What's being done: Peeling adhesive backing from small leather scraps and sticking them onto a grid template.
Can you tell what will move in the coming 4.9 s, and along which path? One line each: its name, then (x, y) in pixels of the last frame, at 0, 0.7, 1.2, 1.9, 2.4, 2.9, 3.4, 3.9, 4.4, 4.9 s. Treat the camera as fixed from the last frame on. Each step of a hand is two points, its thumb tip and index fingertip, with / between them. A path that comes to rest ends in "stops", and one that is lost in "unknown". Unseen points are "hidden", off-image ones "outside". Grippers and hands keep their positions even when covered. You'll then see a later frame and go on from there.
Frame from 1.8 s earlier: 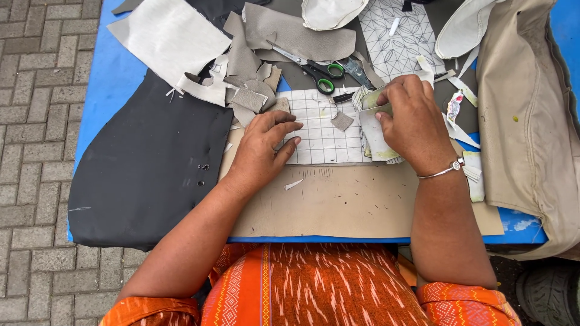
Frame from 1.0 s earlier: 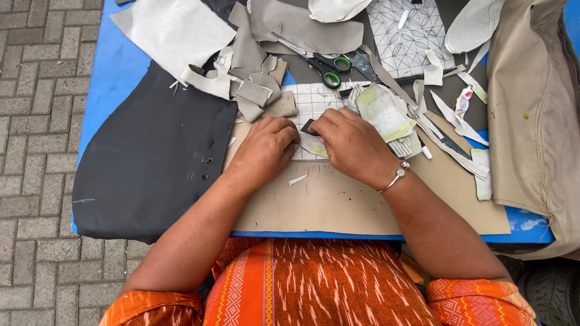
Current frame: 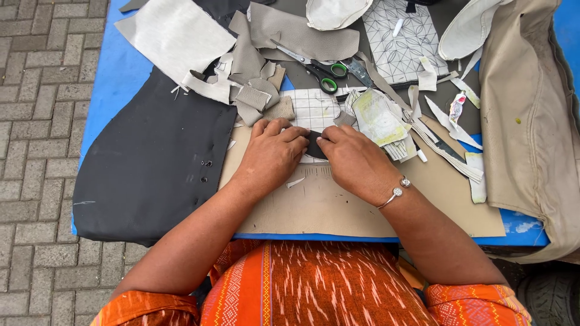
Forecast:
black rectangular leather scrap: (314, 145) (318, 144) (283, 92) stops
black angular leather scrap: hidden hidden (370, 123) (308, 127) (306, 128) (305, 130) (309, 130) (310, 127) (285, 112) (300, 125)
left hand: (303, 149)/(303, 146) (302, 151)/(306, 143) (276, 118)/(279, 104) (291, 142)/(295, 132) (288, 144)/(299, 135) (290, 144)/(300, 136) (300, 140)/(299, 130) (300, 132)/(301, 117) (279, 110)/(271, 88) (302, 137)/(294, 102)
right hand: (332, 151)/(319, 146) (331, 164)/(321, 167) (370, 107)/(362, 97) (311, 125)/(312, 121) (312, 148)/(307, 144) (318, 142)/(305, 138) (321, 151)/(314, 152) (371, 102)/(364, 95) (345, 108)/(336, 79) (323, 126)/(311, 110)

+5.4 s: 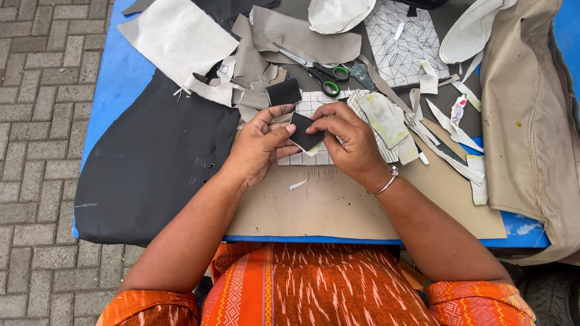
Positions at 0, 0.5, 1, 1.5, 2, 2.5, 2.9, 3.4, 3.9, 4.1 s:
black angular leather scrap: (305, 132) (304, 133) (310, 138) (310, 143) (315, 145) (308, 140) (266, 87) (271, 91) stops
small black leather scrap: hidden hidden hidden hidden hidden hidden hidden (368, 122) (328, 120) (322, 121)
left hand: (290, 127)/(290, 108) (290, 123)/(298, 108) (304, 134)/(301, 124) (303, 134)/(303, 130) (316, 157)/(312, 138) (307, 146)/(302, 131) (264, 90)/(256, 56) (334, 119)/(330, 91) (315, 116)/(324, 108) (311, 105)/(321, 99)
right hand: (324, 127)/(308, 131) (313, 129)/(308, 125) (315, 127)/(311, 125) (317, 127)/(314, 129) (322, 118)/(323, 130) (316, 125)/(316, 127) (365, 107)/(353, 84) (363, 100)/(365, 95) (334, 123)/(323, 106) (328, 130)/(316, 115)

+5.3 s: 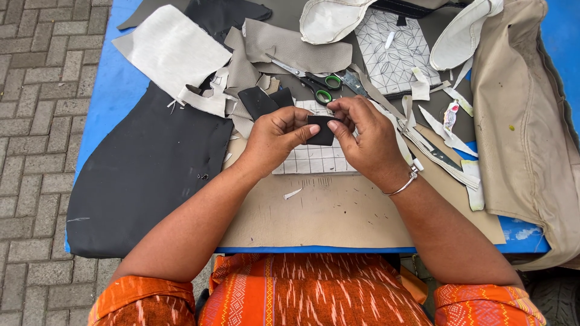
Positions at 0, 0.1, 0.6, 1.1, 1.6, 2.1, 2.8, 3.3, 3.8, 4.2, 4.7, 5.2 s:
small black leather scrap: (319, 130) (318, 134) (322, 133) (313, 113) (288, 104) (261, 93) stops
grey leather scrap with grid-pattern backing: hidden hidden hidden (364, 133) (360, 129) (328, 144) (317, 124) (319, 137) (320, 139) (325, 135) (302, 105) (286, 103)
left hand: (313, 128)/(312, 119) (312, 129)/(312, 121) (323, 142)/(318, 119) (304, 121)/(303, 106) (305, 121)/(307, 92) (328, 135)/(328, 116) (305, 116)/(314, 118) (314, 145)/(315, 139) (321, 153)/(317, 148) (319, 149)/(319, 137) (296, 121)/(289, 84) (298, 114)/(297, 95)
right hand: (333, 118)/(332, 106) (326, 120)/(326, 111) (330, 118)/(328, 117) (368, 92)/(358, 87) (347, 115)/(356, 101) (332, 118)/(330, 107) (328, 122)/(333, 127) (323, 125)/(331, 112) (326, 120)/(326, 124) (326, 119)/(326, 116) (368, 97)/(367, 92) (362, 123)/(358, 117)

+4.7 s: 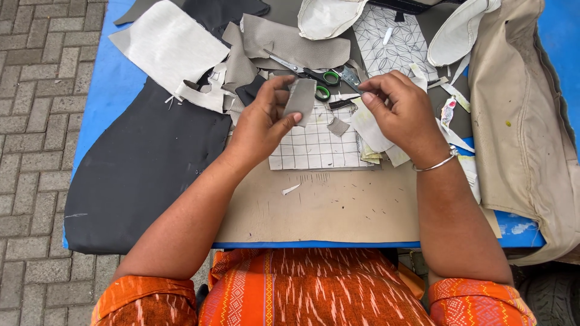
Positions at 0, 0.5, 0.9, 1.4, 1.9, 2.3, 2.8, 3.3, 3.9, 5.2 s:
grey leather scrap with grid-pattern backing: (300, 101) (285, 98) (272, 96) stops
grey leather scrap with white backing: (371, 128) (367, 134) (324, 128) (311, 120) (319, 125) (311, 133) (315, 132) (314, 133) (314, 127) (314, 128)
left hand: (295, 117)/(287, 80) (297, 110)/(295, 91) (316, 128)/(322, 111) (304, 117)/(308, 102) (303, 105)/(294, 88) (318, 144)/(313, 107) (310, 137)/(305, 126) (310, 143)/(308, 119) (310, 127)/(308, 118) (313, 127)/(307, 125)
right hand: (367, 92)/(365, 88) (360, 119)/(356, 113) (329, 122)/(323, 104) (325, 149)/(312, 121) (332, 111)/(329, 110) (321, 138)/(319, 139) (328, 135)/(328, 133) (328, 130)/(326, 119) (322, 121)/(322, 109) (330, 112)/(321, 104)

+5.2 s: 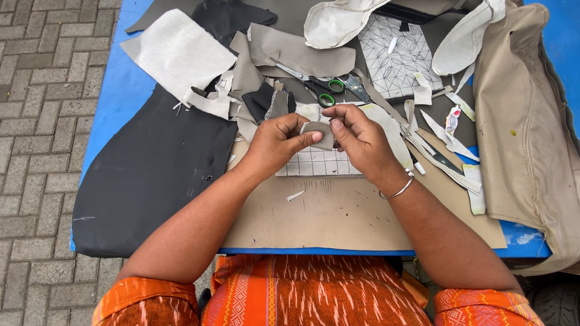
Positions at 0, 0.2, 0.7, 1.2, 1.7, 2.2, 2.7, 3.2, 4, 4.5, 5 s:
grey leather scrap with white backing: (318, 135) (321, 128) (320, 128) (295, 110) (268, 91) stops
grey rectangular leather scrap: (308, 110) (308, 110) (308, 110) (312, 117) (310, 135) (312, 132) (311, 133) (313, 130) (306, 110) (305, 124) (305, 128)
left hand: (317, 134)/(312, 132) (320, 136)/(315, 130) (315, 130)/(313, 125) (298, 114)/(298, 93) (305, 147)/(307, 126) (306, 159)/(305, 143) (304, 144)/(303, 141) (304, 140)/(302, 138) (293, 115)/(299, 88) (299, 125)/(299, 115) (305, 139)/(305, 112)
right hand: (335, 120)/(326, 112) (330, 129)/(328, 118) (340, 117)/(330, 121) (319, 149)/(314, 135) (321, 138)/(321, 129) (317, 133)/(319, 121) (327, 140)/(315, 130) (323, 144)/(314, 139) (375, 116)/(374, 89) (361, 112)/(353, 88) (328, 129)/(325, 110)

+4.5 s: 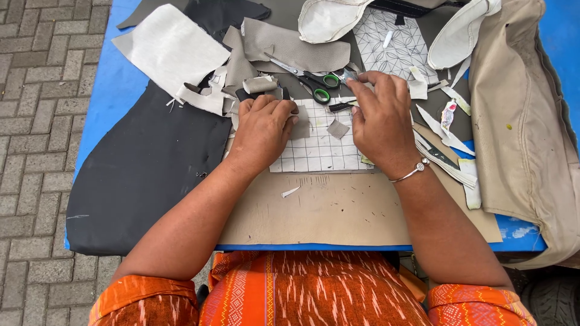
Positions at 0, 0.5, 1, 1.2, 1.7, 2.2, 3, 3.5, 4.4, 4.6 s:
grey leather scrap with grid-pattern backing: hidden hidden (309, 115) (311, 117) (311, 124) (312, 130) (313, 118) (312, 134) (320, 128) (293, 97)
grey rectangular leather scrap: (300, 120) (300, 123) (298, 115) (297, 111) (294, 101) stops
left hand: (294, 120)/(294, 110) (300, 135)/(300, 107) (304, 119)/(299, 109) (305, 128)/(296, 112) (308, 123)/(306, 117) (308, 118)/(306, 123) (309, 125)/(302, 110) (308, 128)/(308, 109) (316, 127)/(314, 121) (288, 103)/(281, 82)
right hand: (356, 106)/(348, 82) (322, 124)/(319, 105) (314, 133)/(322, 96) (316, 131)/(318, 118) (319, 123)/(322, 119) (323, 122)/(320, 126) (318, 122)/(319, 119) (320, 118)/(313, 118) (328, 119)/(326, 127) (364, 90)/(360, 98)

